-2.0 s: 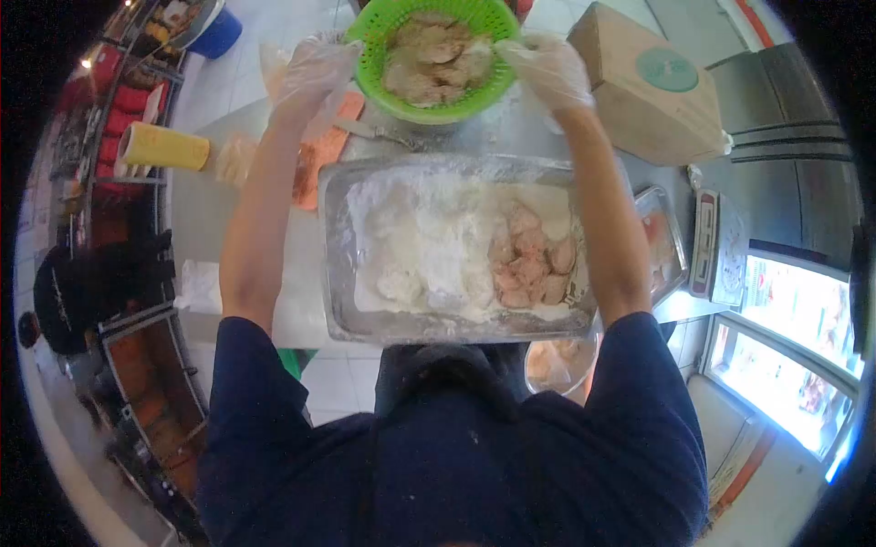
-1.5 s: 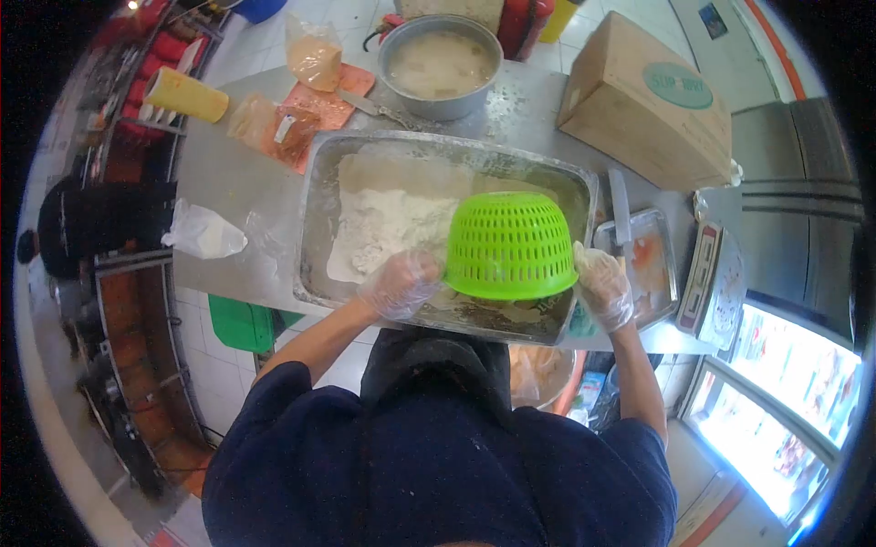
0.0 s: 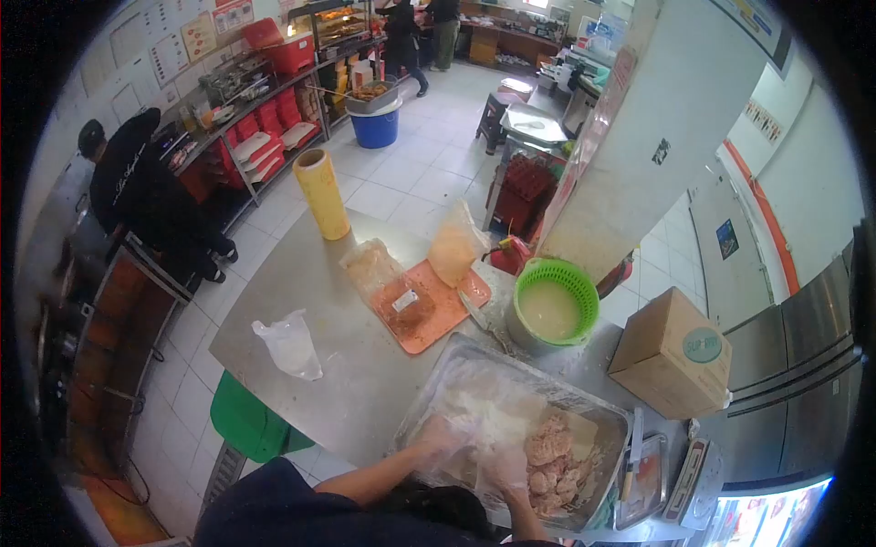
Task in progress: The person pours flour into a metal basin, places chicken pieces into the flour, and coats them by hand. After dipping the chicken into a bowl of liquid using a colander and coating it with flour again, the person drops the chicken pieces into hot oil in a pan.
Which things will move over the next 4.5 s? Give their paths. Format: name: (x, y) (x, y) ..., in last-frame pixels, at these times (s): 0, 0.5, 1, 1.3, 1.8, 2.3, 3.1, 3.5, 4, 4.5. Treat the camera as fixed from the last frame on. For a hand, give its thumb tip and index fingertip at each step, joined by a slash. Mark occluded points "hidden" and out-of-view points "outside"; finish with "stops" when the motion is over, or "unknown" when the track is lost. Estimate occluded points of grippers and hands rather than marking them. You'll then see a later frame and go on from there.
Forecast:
left hand: (474, 434)/(471, 431) (493, 438)/(485, 424) (481, 434)/(480, 413) (448, 448)/(442, 441) (458, 455)/(452, 448) (495, 450)/(487, 441) (478, 445)/(484, 424) (468, 434)/(463, 414) (471, 430)/(457, 420) (514, 373)/(498, 366)
right hand: (482, 458)/(491, 446) (502, 445)/(494, 428) (555, 299)/(560, 291) (533, 375)/(534, 378) (470, 471)/(480, 466) (487, 456)/(493, 451) (545, 373)/(544, 365) (496, 463)/(495, 464) (522, 442)/(527, 439) (555, 300)/(565, 300)

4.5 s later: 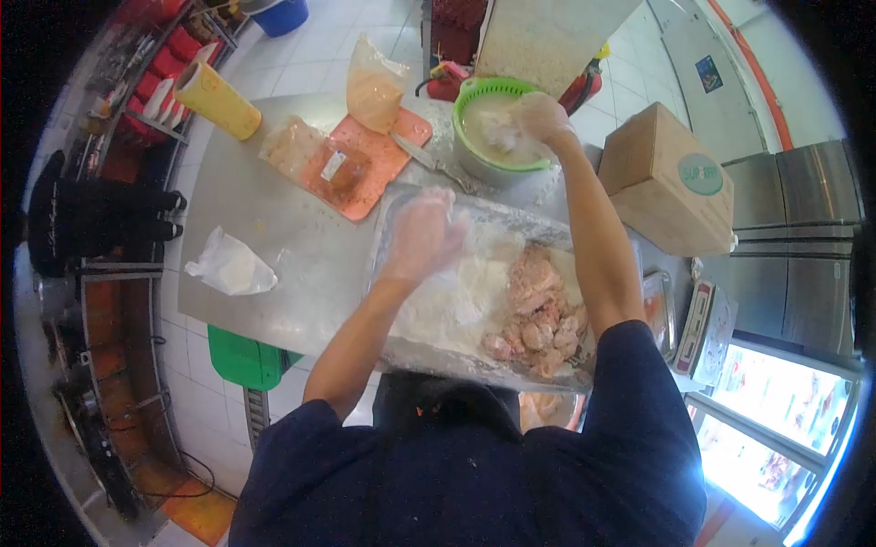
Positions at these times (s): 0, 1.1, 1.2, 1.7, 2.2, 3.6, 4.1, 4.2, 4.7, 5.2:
green plastic colander: (498, 124) (523, 101) (522, 101) (546, 169) (542, 175) (505, 126) stops
clear plastic bag of flour: (231, 265) (231, 265) (231, 265) (231, 265) (231, 265) (596, 299) (608, 334) (607, 324) stops
left hand: (465, 217)/(444, 212) (476, 62)/(460, 70) (477, 64)/(464, 70) (498, 194)/(493, 179) (511, 262)/(494, 240) (489, 317)/(500, 282) (553, 324)/(542, 324) (551, 321)/(541, 318) (557, 309)/(555, 296) (552, 304)/(551, 289)
right hand: (507, 119)/(520, 118) (580, 122)/(583, 135) (581, 113)/(587, 126) (629, 214)/(633, 206) (635, 243)/(636, 230) (650, 353)/(642, 320) (666, 376)/(686, 336) (654, 379)/(678, 339) (647, 384)/(668, 348) (655, 375)/(670, 346)

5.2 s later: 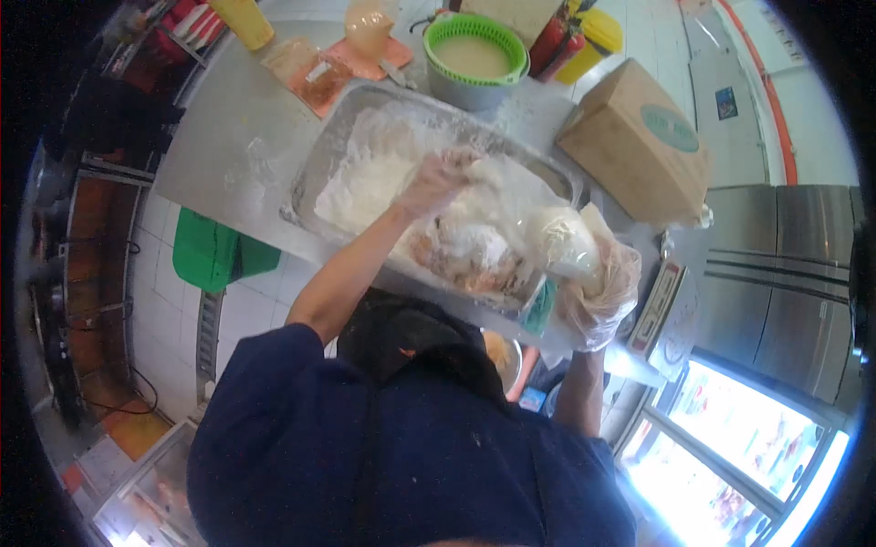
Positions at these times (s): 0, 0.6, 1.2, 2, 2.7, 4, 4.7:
clear plastic bag of flour: (531, 223) (559, 231) (257, 116) (242, 159) stops
pile of raw chicken pieces: (469, 253) (469, 253) (469, 253) (469, 253) (459, 220) (444, 179) (444, 195)
left hand: (476, 185)/(478, 172) (554, 168)/(551, 163) (222, 48)/(217, 50) (337, 199)/(347, 180) (446, 166)/(459, 184) (423, 129)/(419, 148) (398, 150)/(399, 161)
right hand: (585, 268)/(607, 240) (598, 276)/(587, 263) (262, 149)/(246, 154) (351, 103)/(389, 84) (503, 214)/(502, 205) (493, 189)/(494, 177) (482, 215)/(494, 191)

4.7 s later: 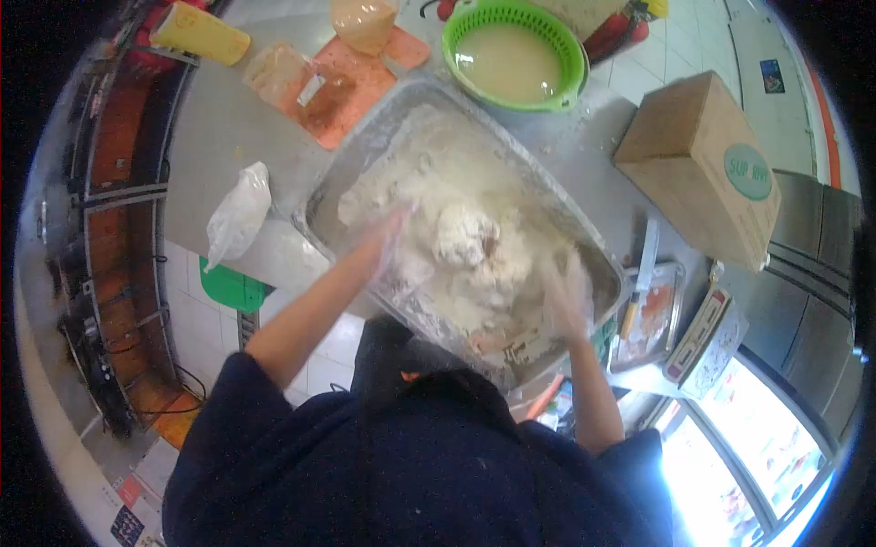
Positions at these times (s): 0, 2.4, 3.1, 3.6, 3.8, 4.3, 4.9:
pile of raw chicken pieces: (479, 253) (463, 229) (462, 256) (472, 215) (475, 222) (456, 248) (460, 256)
left hand: (417, 205)/(421, 206) (448, 149)/(442, 155) (443, 225)/(458, 245) (430, 186)/(406, 176) (431, 149)/(406, 150) (418, 188)/(425, 187) (451, 214)/(463, 230)
right hand: (525, 288)/(539, 251) (515, 182)/(508, 172) (513, 282)/(494, 280) (528, 257)/(544, 241) (539, 216)/(538, 209) (472, 298)/(481, 253) (488, 255)/(475, 254)

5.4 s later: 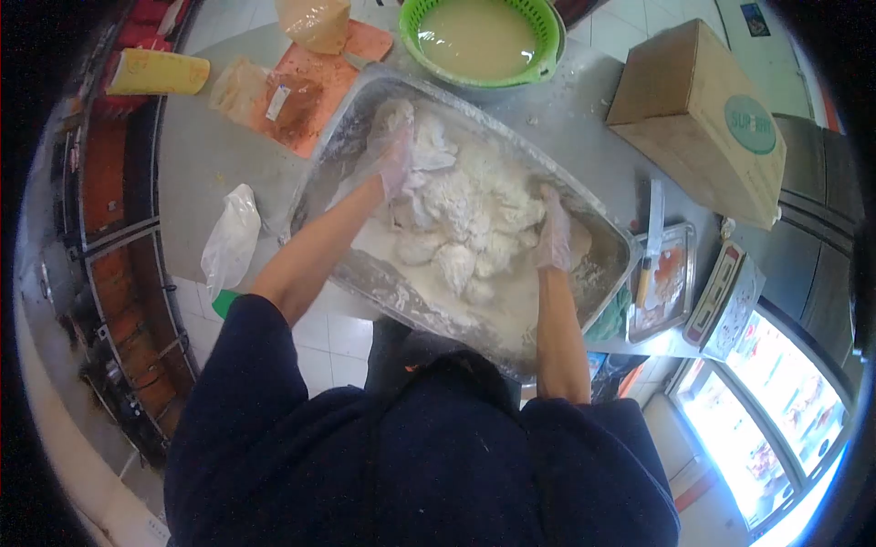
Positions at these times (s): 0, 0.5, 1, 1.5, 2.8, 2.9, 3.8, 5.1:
pile of raw chicken pieces: (465, 212) (439, 230) (445, 238) (463, 220) (458, 215) (452, 208) (455, 236) (461, 250)
left hand: (418, 129)/(427, 134) (387, 210)/(400, 202) (426, 232)/(446, 241) (404, 173)/(380, 164) (440, 220)/(419, 200) (416, 185)/(380, 166) (418, 208)/(413, 225) (420, 224)/(436, 231)
right hand: (542, 191)/(543, 188) (476, 293)/(480, 258) (508, 251)/(499, 242) (539, 239)/(543, 219) (533, 247)/(525, 234) (539, 230)/(540, 219) (511, 244)/(528, 234) (528, 253)/(516, 240)

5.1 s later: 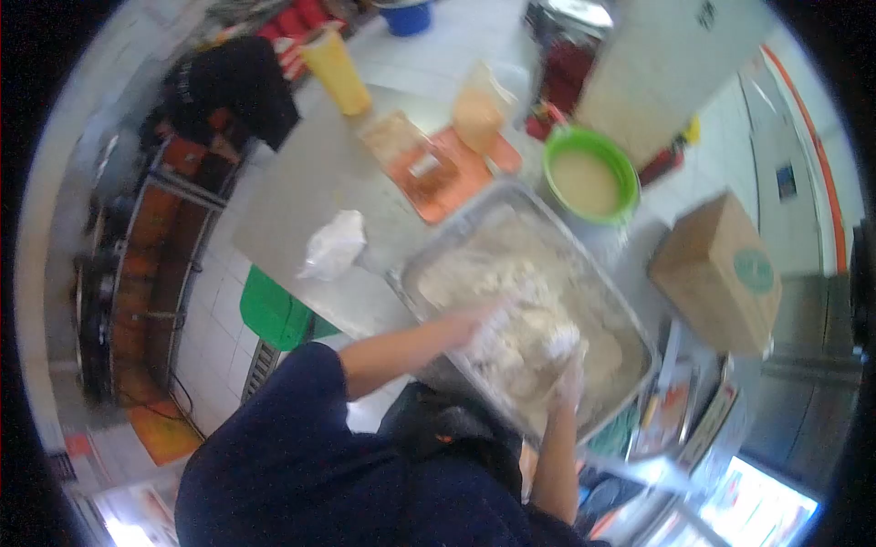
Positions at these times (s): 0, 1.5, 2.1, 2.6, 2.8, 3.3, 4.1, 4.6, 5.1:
rectangular metal flour basin: (526, 315) (526, 315) (508, 301) (238, 373) (193, 358) (128, 343) (110, 349) stops
pile of raw chicken pieces: (523, 335) (517, 306) stops
left hand: (502, 302)/(505, 315) (504, 261)/(493, 262) (413, 273)/(408, 275) (189, 378)/(196, 377) (155, 361)/(161, 364) (107, 367)/(110, 374) (88, 336)/(91, 340) (105, 377)/(104, 377) (104, 378)/(106, 380)
right hand: (577, 347)/(565, 340) (597, 322)/(603, 310) (492, 332)/(496, 322) (207, 360)/(214, 355) (165, 342)/(172, 339) (113, 316)/(118, 315) (108, 369)/(111, 365) (102, 377)/(106, 374) (102, 378)/(105, 374)

